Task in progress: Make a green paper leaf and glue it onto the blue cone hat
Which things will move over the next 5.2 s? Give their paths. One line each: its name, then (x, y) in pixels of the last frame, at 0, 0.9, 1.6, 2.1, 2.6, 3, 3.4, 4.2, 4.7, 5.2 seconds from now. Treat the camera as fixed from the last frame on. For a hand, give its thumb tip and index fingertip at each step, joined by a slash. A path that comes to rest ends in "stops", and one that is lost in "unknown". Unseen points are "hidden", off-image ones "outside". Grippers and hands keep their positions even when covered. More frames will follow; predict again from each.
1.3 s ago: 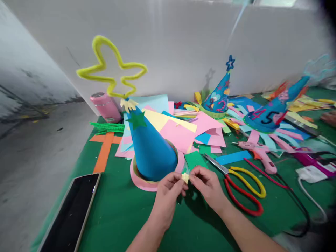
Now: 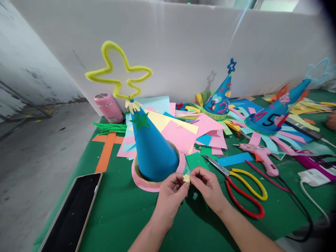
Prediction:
small yellow paper star: (186, 178) (185, 181) (187, 184) (185, 181) (191, 189) (189, 184) (189, 184) (190, 182) (188, 181) (152, 157)
left hand: (191, 181)/(189, 182) (183, 176)/(185, 185) (190, 181)/(185, 188) (185, 177)/(182, 186) (192, 186)/(188, 194) (189, 180)/(188, 191) (188, 179)/(189, 190) (188, 180)/(189, 187) (189, 182)/(188, 188) (146, 158)/(151, 160)
right hand: (191, 175)/(192, 181) (189, 177)/(192, 184) (189, 176)/(191, 185) (196, 169)/(194, 175) (245, 144)/(247, 140) (259, 153)/(261, 151) (263, 159)/(265, 156) (259, 161)/(265, 158) unknown

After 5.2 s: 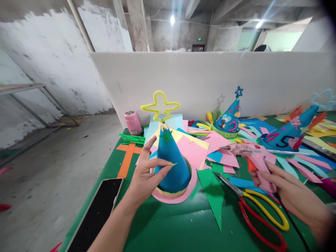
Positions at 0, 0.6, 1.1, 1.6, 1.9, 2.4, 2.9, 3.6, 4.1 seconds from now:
small yellow paper star: (173, 165) (181, 154) (183, 155) (184, 155) (184, 162) (180, 164) (181, 167) stops
pink hot glue gun: hidden (249, 157) (242, 160) (240, 162) hidden (226, 169) (209, 170) (205, 169) (207, 166)
left hand: (169, 165)/(172, 167) (177, 156)/(181, 156) (179, 157)/(182, 155) (182, 156)/(185, 154) (180, 165)/(184, 165) (177, 166)/(180, 166) stops

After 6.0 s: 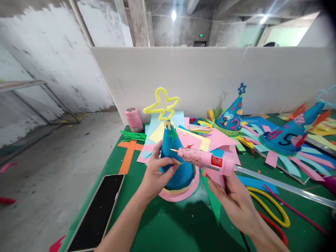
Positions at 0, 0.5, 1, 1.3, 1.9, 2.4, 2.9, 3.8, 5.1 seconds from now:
small yellow paper star: (180, 164) (175, 163) (172, 174) (180, 174) (188, 178) (186, 179) (180, 170) (170, 149) (172, 146)
pink hot glue gun: (208, 161) (230, 151) (263, 165) (261, 172) stops
left hand: (176, 164)/(180, 164) (172, 165)/(175, 164) (169, 173)/(171, 178) (179, 174)/(181, 180) (175, 175)/(182, 181) (185, 181)/(184, 187) (179, 176)/(178, 180) (168, 152)/(168, 154) (169, 148)/(162, 143)
right hand: (212, 184)/(207, 168) (227, 170)/(224, 162) (264, 174)/(268, 171) (250, 171)/(251, 165) (192, 174)/(194, 183) (190, 171)/(183, 172) (184, 171)/(183, 175) (174, 151)/(174, 154) (174, 146)/(177, 138)

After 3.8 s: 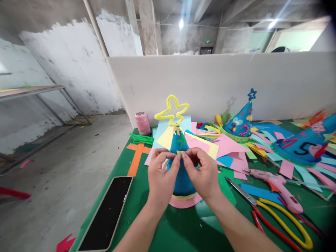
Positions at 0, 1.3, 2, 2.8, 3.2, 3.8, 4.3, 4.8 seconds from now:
left hand: (179, 156)/(179, 159) (180, 152)/(172, 147) (181, 151)/(176, 142) (181, 151)/(175, 143) (178, 151)/(175, 144) (180, 150)/(174, 144) (184, 162)/(165, 144) (194, 161)/(170, 147)
right hand: (184, 156)/(184, 159) (184, 151)/(187, 143) (185, 151)/(187, 144) (185, 152)/(186, 144) (185, 153)/(187, 144) (184, 154)/(185, 144) (214, 163)/(216, 150) (238, 179)/(243, 167)

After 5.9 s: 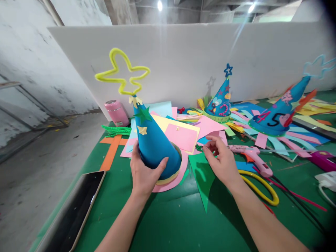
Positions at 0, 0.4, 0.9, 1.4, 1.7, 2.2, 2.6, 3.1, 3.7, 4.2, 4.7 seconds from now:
red and yellow handled scissors: (249, 183) (249, 183) (249, 183) (249, 183) (249, 183) (249, 183) (249, 183) (241, 181) (245, 175) (251, 171) (251, 171)
left hand: (165, 158)/(136, 140) (161, 162)/(134, 144) (200, 199)/(196, 184) (208, 208)/(203, 184) (210, 212)/(205, 195) (209, 209)/(203, 197) (207, 206)/(203, 194) (207, 206)/(204, 193) (207, 207)/(205, 192) (206, 210)/(205, 193) (206, 210)/(204, 194)
right hand: (205, 149)/(205, 139) (220, 142)/(224, 130) (219, 147)/(214, 138) (217, 149)/(212, 139) (215, 148)/(209, 140) (211, 148)/(203, 144) (237, 158)/(233, 152) (247, 180)/(243, 175) (254, 177)/(252, 172) (217, 169)/(212, 161) (202, 156)/(197, 151)

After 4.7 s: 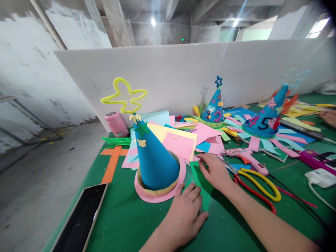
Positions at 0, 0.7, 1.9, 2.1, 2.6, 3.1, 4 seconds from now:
small rectangular pink paper sheet: (179, 146) (179, 146) (179, 146) (179, 146) (174, 146) (190, 132) (182, 177)
tiny pale yellow paper cutout: (176, 137) (176, 137) hidden hidden hidden (215, 170) (215, 170)
left hand: (209, 216)/(206, 200) (208, 218)/(205, 201) (201, 198)/(197, 183) (196, 195)/(191, 183) (189, 191)/(185, 183) (190, 191)/(188, 185) (179, 181)/(180, 191)
right hand: (201, 163)/(196, 158) (173, 136)/(173, 132) (202, 161)/(197, 156) (192, 160)/(188, 151) (182, 148)/(185, 141) (204, 139)/(199, 137) (199, 166)/(195, 168)

